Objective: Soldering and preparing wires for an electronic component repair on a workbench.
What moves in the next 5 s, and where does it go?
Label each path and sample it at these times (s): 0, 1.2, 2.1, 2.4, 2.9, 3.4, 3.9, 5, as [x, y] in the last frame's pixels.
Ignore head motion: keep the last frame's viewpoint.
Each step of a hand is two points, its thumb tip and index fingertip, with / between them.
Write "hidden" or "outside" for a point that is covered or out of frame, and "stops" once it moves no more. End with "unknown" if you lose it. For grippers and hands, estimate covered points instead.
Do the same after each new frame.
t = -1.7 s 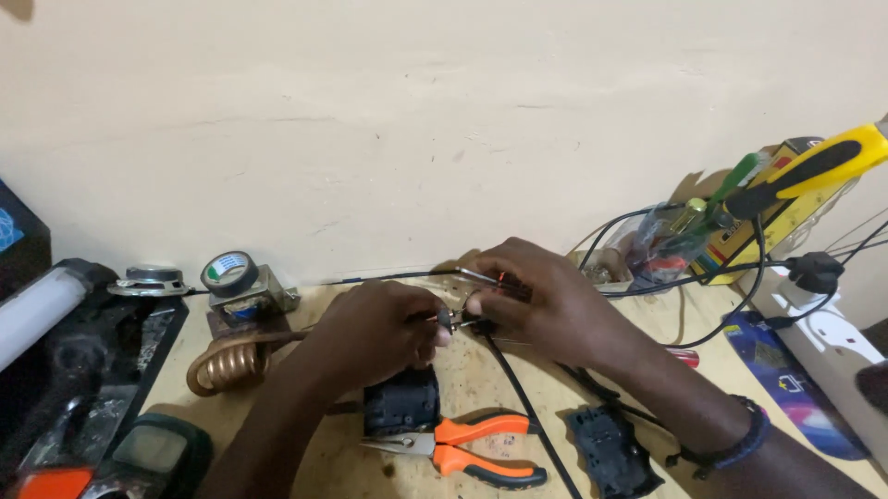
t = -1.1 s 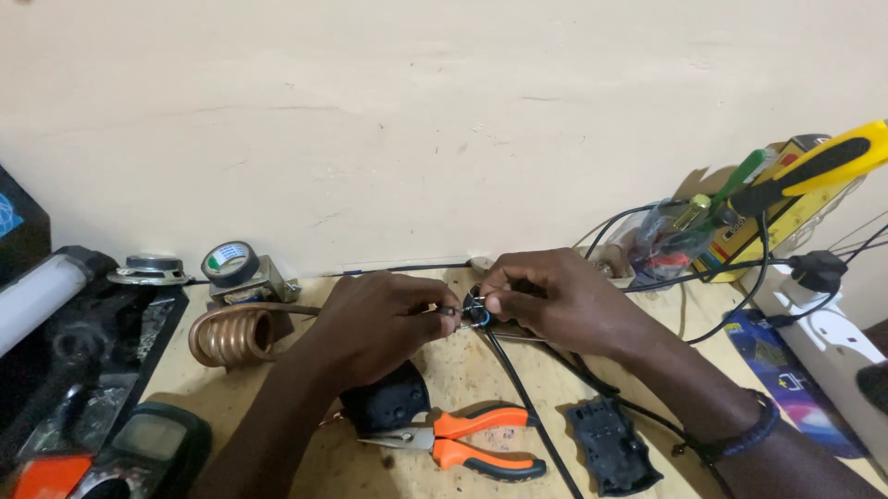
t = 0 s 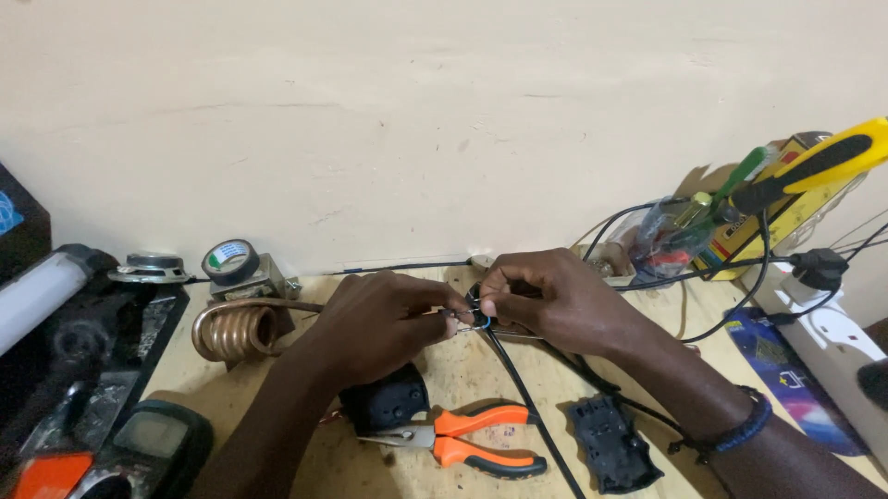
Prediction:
left hand: [444, 319]/[462, 313] [447, 334]/[459, 338] [446, 338]/[455, 340] [448, 337]/[462, 332] [454, 334]/[467, 328] [461, 324]/[465, 334] [457, 320]/[463, 328] [459, 316]/[469, 315]
right hand: [492, 306]/[486, 314] [491, 321]/[485, 336] [488, 314]/[481, 331] [487, 314]/[479, 331] [486, 314]/[480, 332] [486, 310]/[481, 331] [485, 311]/[474, 327] [476, 311]/[465, 316]

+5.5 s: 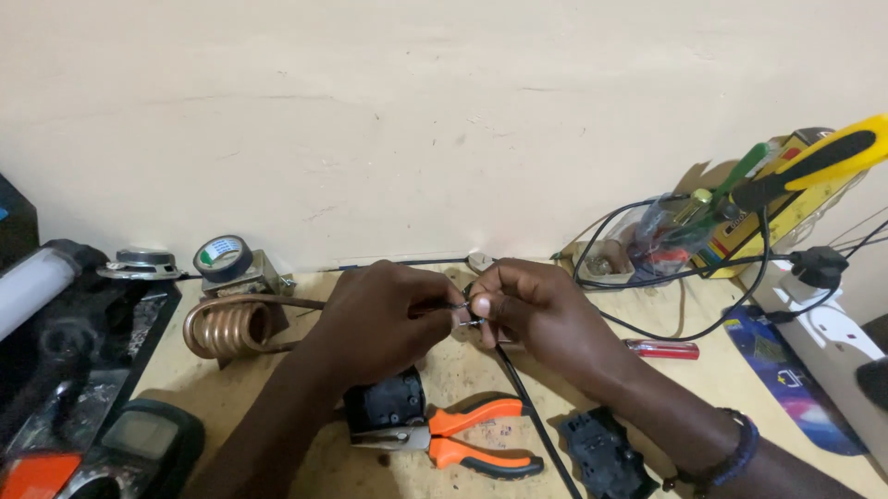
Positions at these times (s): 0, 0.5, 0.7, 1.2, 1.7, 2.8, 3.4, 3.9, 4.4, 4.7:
left hand: [453, 313]/[464, 312] [446, 328]/[465, 322] [445, 329]/[466, 325] [444, 331]/[464, 328] [444, 334]/[464, 329] [447, 338]/[465, 334] [439, 335]/[449, 334] [446, 329]/[444, 316] stops
right hand: [472, 301]/[466, 311] [479, 308]/[476, 311] [475, 305]/[474, 314] [474, 310]/[473, 318] [475, 310]/[468, 321] [470, 319]/[472, 334] [469, 315]/[468, 327] [463, 325]/[460, 315] [465, 314]/[478, 333] [472, 317]/[482, 332]

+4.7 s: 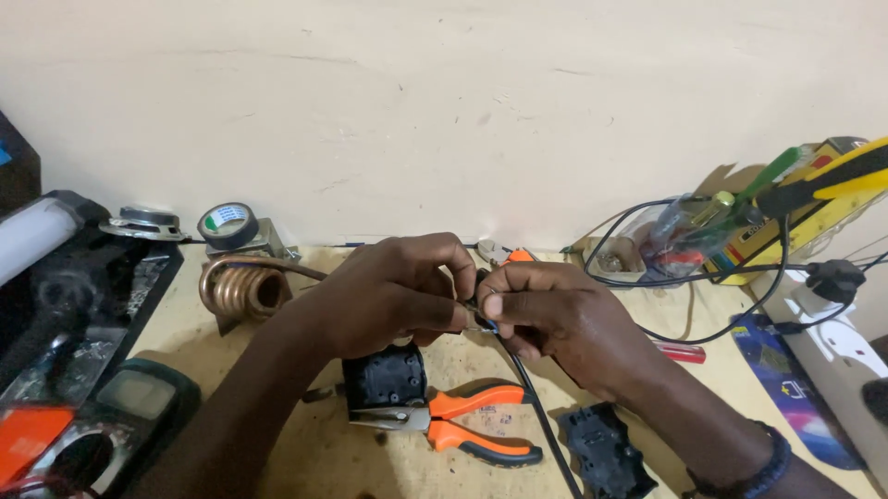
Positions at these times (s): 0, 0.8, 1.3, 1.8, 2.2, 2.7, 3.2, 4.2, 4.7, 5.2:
copper coil heating element: [247, 288] [247, 289] [246, 293] [248, 294] [251, 292] [251, 292] [253, 290] [250, 303] [253, 307] [255, 310]
metal tweezers: hidden [508, 293] [514, 294] [519, 294] [516, 298] [523, 291] [530, 288] [542, 276] [539, 300] [535, 299]
left hand: [464, 322]/[463, 307] [467, 324]/[469, 308] [469, 324]/[468, 309] [468, 329]/[472, 311] [467, 332]/[474, 313] [465, 329]/[474, 321] [471, 329]/[479, 330] [472, 324]/[484, 316] [467, 324]/[491, 310] [466, 323]/[492, 307]
right hand: [488, 307]/[497, 323] [489, 312]/[489, 316] [495, 298]/[488, 314] [492, 314]/[497, 325] [491, 318]/[493, 327] [496, 314]/[494, 323] [499, 307]/[500, 315] [531, 305]/[511, 297] [517, 305]/[516, 311] [516, 302]/[516, 308]

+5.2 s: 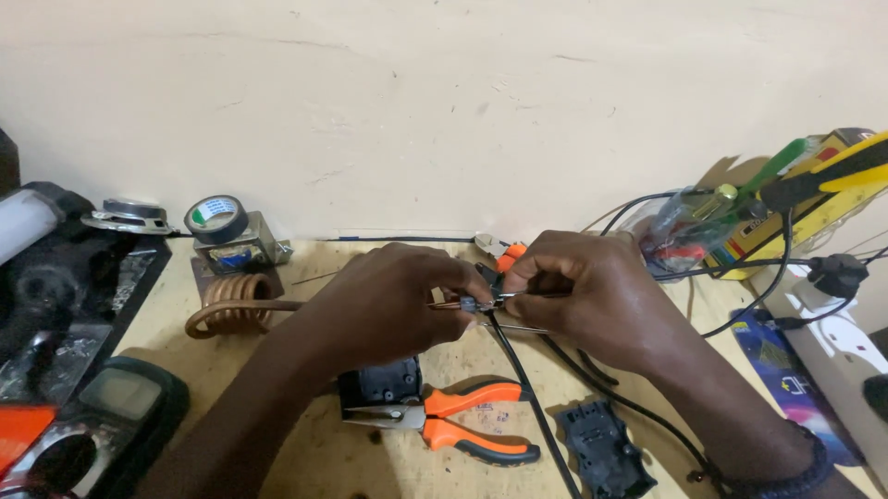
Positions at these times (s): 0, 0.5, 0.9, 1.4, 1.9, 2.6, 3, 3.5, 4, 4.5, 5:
copper coil heating element: [241, 306] [241, 308] [242, 313] [238, 311] [236, 312] [224, 316] [221, 317] stops
metal tweezers: [531, 294] [524, 295] [522, 296] [521, 292] hidden hidden [534, 372] stops
orange-handled needle-nose pliers: [440, 419] [440, 419] [440, 419] [440, 419] [440, 419] [432, 421] [555, 280] [537, 294] stops
black power cord: [526, 380] [524, 380] [525, 380] [521, 377] [523, 380] [487, 309] [515, 373] stops
left hand: [461, 319]/[487, 302] [461, 319]/[484, 304] [457, 320]/[484, 304] [463, 314]/[486, 295] [465, 297]/[481, 283] [453, 278]/[464, 258] [455, 267]/[467, 248] [449, 253]/[463, 231] [446, 253]/[463, 230] [443, 248]/[461, 227] [442, 242]/[463, 225]
right hand: [512, 297]/[512, 303] [513, 301]/[518, 312] [508, 302]/[510, 311] [508, 299]/[510, 305] [508, 333]/[516, 331] [441, 457]/[471, 418] [530, 308]/[574, 313] [530, 317]/[544, 319] [521, 317]/[547, 327] [526, 317]/[533, 308] [525, 315]/[526, 317]

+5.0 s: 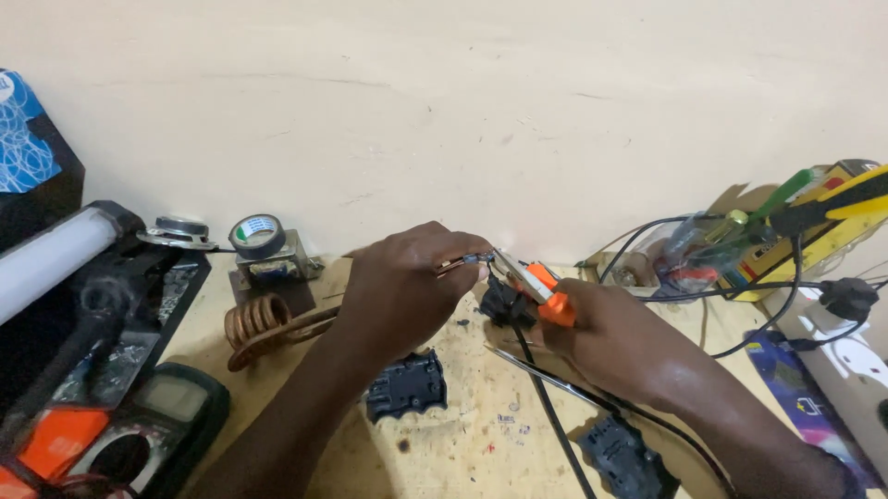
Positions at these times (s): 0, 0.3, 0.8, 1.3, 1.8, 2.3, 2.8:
orange-handled needle-nose pliers: [555, 306] [549, 306] [535, 307] stops
black power cord: [537, 383] [536, 381] [543, 392] [546, 395] [547, 399] [549, 403] [561, 421]
left hand: [469, 260]/[488, 244] [471, 251]/[485, 234] [472, 250]/[483, 235] [470, 251]/[483, 233] [477, 252]/[487, 237] stops
right hand: [545, 330]/[545, 332] [531, 333]/[534, 346] [507, 322]/[535, 341] [507, 321]/[546, 342] [510, 319]/[549, 338] [502, 327]/[531, 344] [524, 347]/[531, 356]

